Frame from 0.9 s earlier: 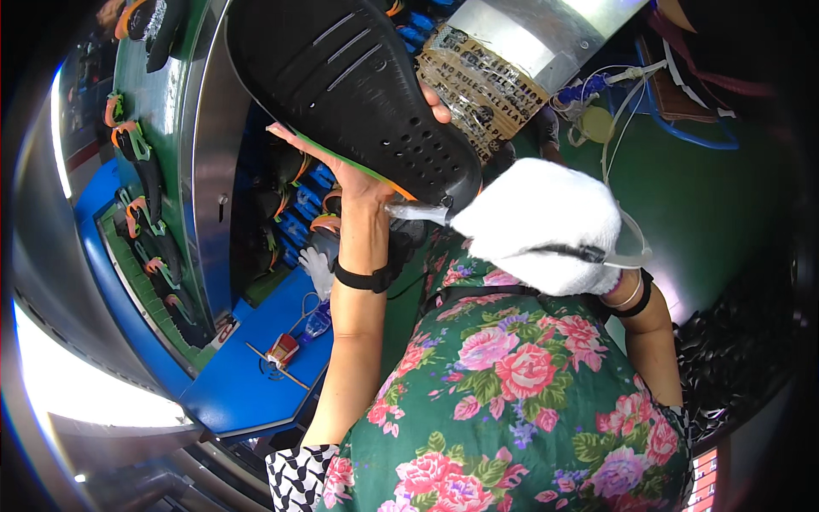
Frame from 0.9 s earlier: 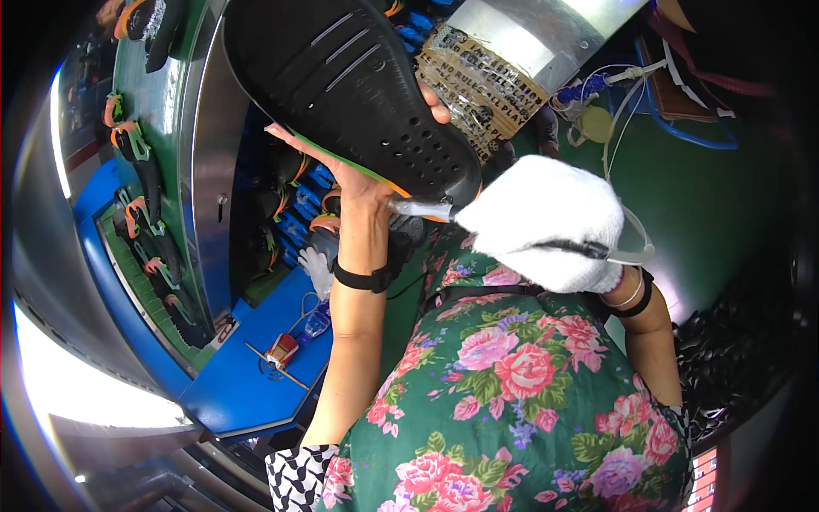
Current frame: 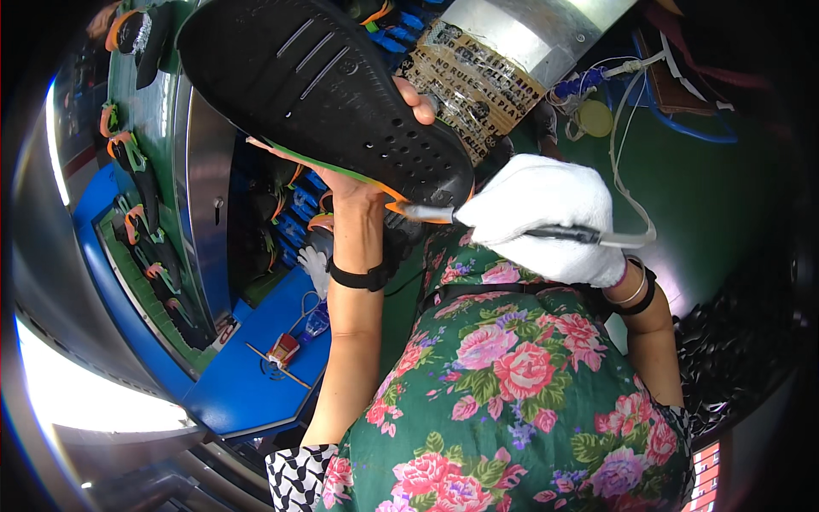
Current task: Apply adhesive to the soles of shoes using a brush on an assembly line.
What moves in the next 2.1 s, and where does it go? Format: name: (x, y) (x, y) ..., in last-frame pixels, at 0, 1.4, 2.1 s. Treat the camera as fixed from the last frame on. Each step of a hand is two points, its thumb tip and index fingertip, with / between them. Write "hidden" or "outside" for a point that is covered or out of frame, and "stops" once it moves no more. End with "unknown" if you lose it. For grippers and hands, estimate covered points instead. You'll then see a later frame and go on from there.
black shoe with green and orange trim: (322, 102) (342, 96) (365, 87)
glue brush with feed tube: (509, 227) (517, 201) (521, 202)
left hand: (259, 148)/(381, 76) (271, 137)/(405, 78) (275, 114)/(414, 64)
right hand: (493, 241)/(493, 236) (502, 215)/(499, 206) (501, 215)/(503, 209)

